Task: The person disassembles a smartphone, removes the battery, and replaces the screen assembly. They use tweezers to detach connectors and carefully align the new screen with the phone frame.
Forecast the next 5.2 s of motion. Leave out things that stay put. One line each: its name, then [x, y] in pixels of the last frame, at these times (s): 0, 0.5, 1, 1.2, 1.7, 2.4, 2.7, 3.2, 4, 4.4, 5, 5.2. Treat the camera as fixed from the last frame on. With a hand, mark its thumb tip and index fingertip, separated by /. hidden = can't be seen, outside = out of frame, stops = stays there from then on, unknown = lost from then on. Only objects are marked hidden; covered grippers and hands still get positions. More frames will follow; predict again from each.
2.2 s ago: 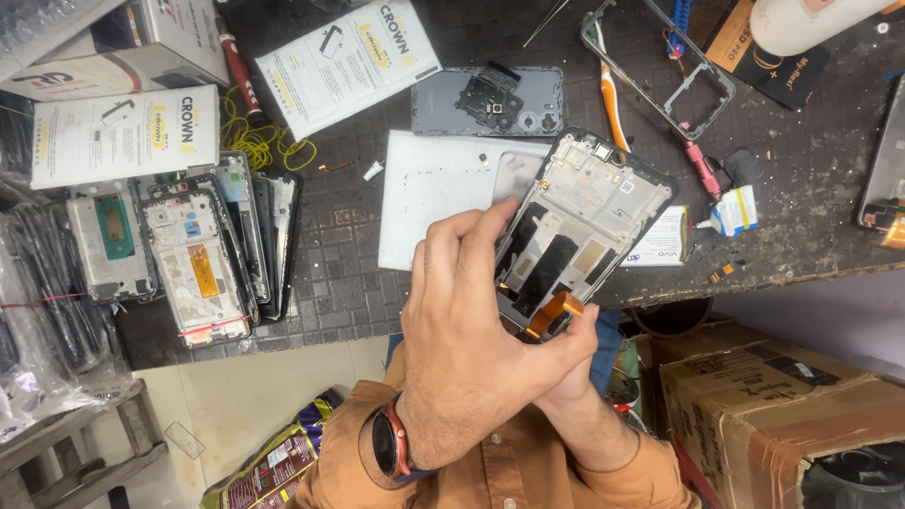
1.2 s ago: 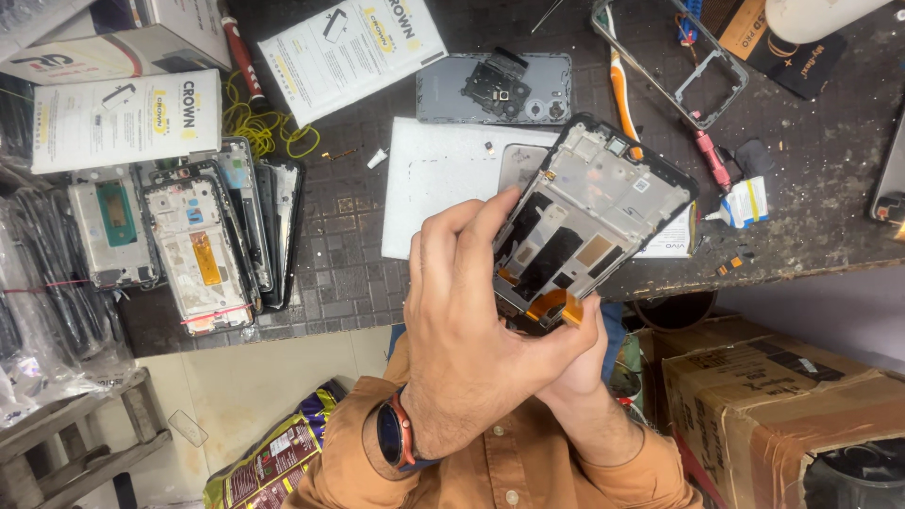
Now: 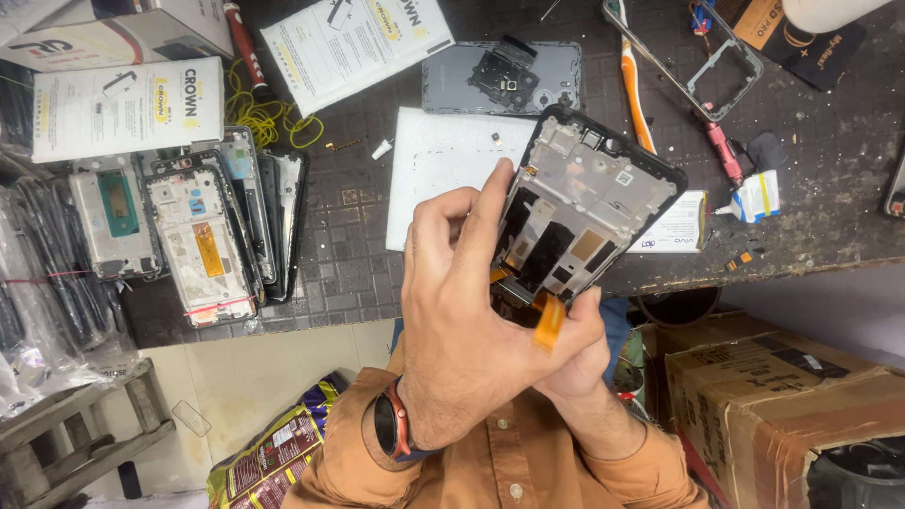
phone frame with orange flex cables: [583, 215] [572, 223] [575, 224] [574, 226] [567, 217] [549, 205] [561, 209] [538, 207] [516, 217] [517, 222] [509, 227] [505, 229]
silver-backed phone screen panel: hidden hidden [586, 215] [571, 218] [567, 214] hidden hidden hidden hidden hidden hidden hidden
white foam sheet: [489, 178] [489, 178] [489, 178] [489, 178] [489, 178] [489, 178] [489, 178] [489, 178] [494, 211] stops
left hand: [583, 302]/[500, 167] [581, 307]/[496, 181] [573, 306]/[498, 193] [571, 308]/[506, 196] [572, 292]/[501, 189] [559, 272]/[489, 177] [554, 275]/[500, 175] [509, 275]/[497, 167] [490, 276]/[501, 174] [488, 283]/[496, 184] [482, 282]/[485, 194] [483, 281]/[484, 195]
right hand: [598, 284]/[542, 236] [593, 292]/[527, 234] [599, 297]/[539, 226] [598, 271]/[543, 225] [595, 273]/[541, 226] [590, 251]/[543, 208] [578, 255]/[545, 217] [560, 252]/[567, 223] [582, 248]/[566, 243] [587, 250]/[574, 246] [506, 280]/[492, 253] [495, 265]/[497, 219]

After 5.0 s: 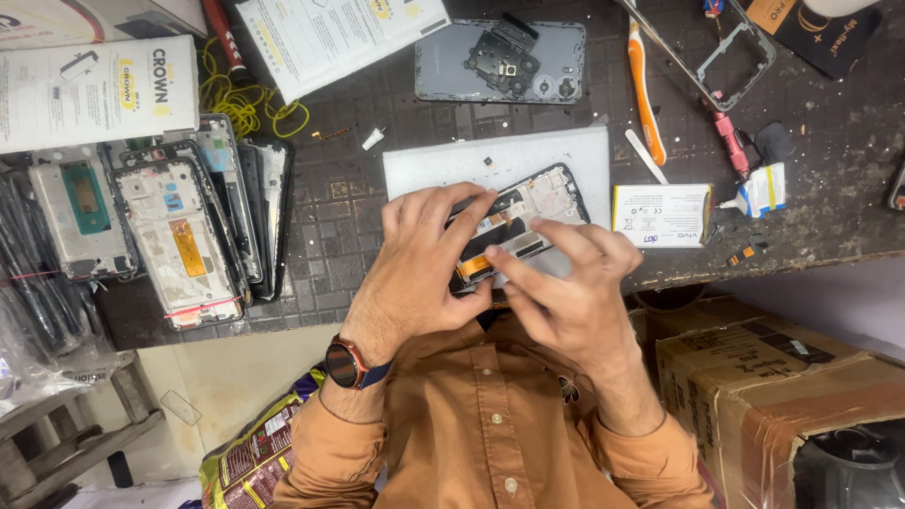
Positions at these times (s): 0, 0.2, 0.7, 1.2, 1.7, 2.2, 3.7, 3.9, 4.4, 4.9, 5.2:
tiny dark phone component: hidden hidden hidden hidden hidden hidden hidden hidden hidden [645, 221] [665, 266]
left hand: [484, 287]/[489, 194] [485, 286]/[488, 195] [482, 284]/[500, 220] [505, 254]/[506, 227] [502, 244]/[521, 213] [511, 245]/[522, 212] [526, 267]/[532, 231] stops
right hand: [509, 284]/[496, 257] [497, 267]/[500, 218] [512, 254]/[520, 205] [531, 235]/[536, 205] [537, 225]/[555, 207] [542, 221]/[535, 209] [679, 128]/[666, 106] [670, 128]/[666, 113] [709, 138]/[713, 136] [650, 218]/[666, 216] [664, 249]/[692, 261]

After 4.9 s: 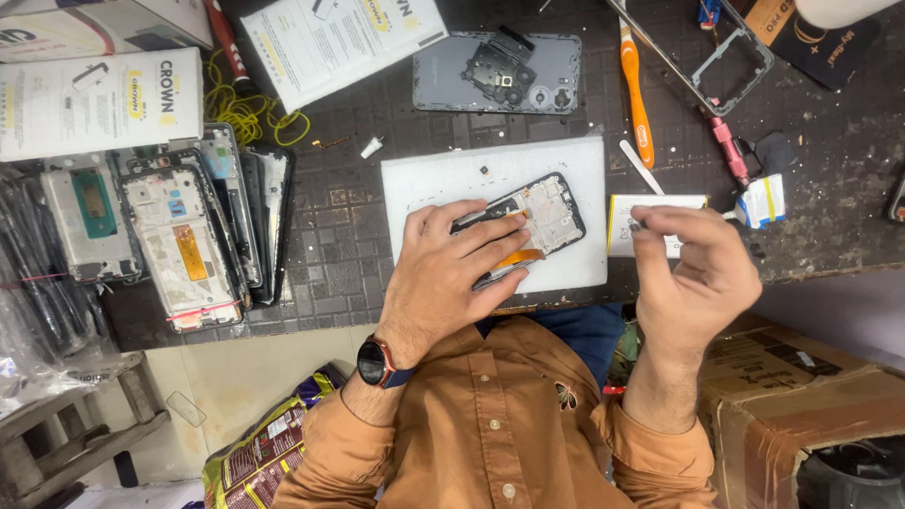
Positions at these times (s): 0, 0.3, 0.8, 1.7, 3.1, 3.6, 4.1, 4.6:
phone frame with orange flex cables: [512, 230] [510, 228] [508, 228] [505, 229] [505, 228] [508, 242] [515, 253] [524, 250]
tiny dark phone component: [636, 226] [655, 271] [649, 247] [566, 204] hidden hidden hidden hidden
left hand: [520, 273]/[523, 237] [519, 272]/[522, 236] [517, 273]/[521, 237] [514, 273]/[518, 238] [513, 273]/[516, 235] [512, 284]/[509, 225] [508, 290]/[498, 223] [511, 290]/[496, 204]
right hand: [642, 224]/[657, 222] [654, 254]/[681, 266] [645, 256]/[664, 251] [572, 211]/[576, 193] [577, 226]/[578, 200] [596, 232]/[598, 215] [611, 240]/[629, 228] [515, 97]/[517, 62]

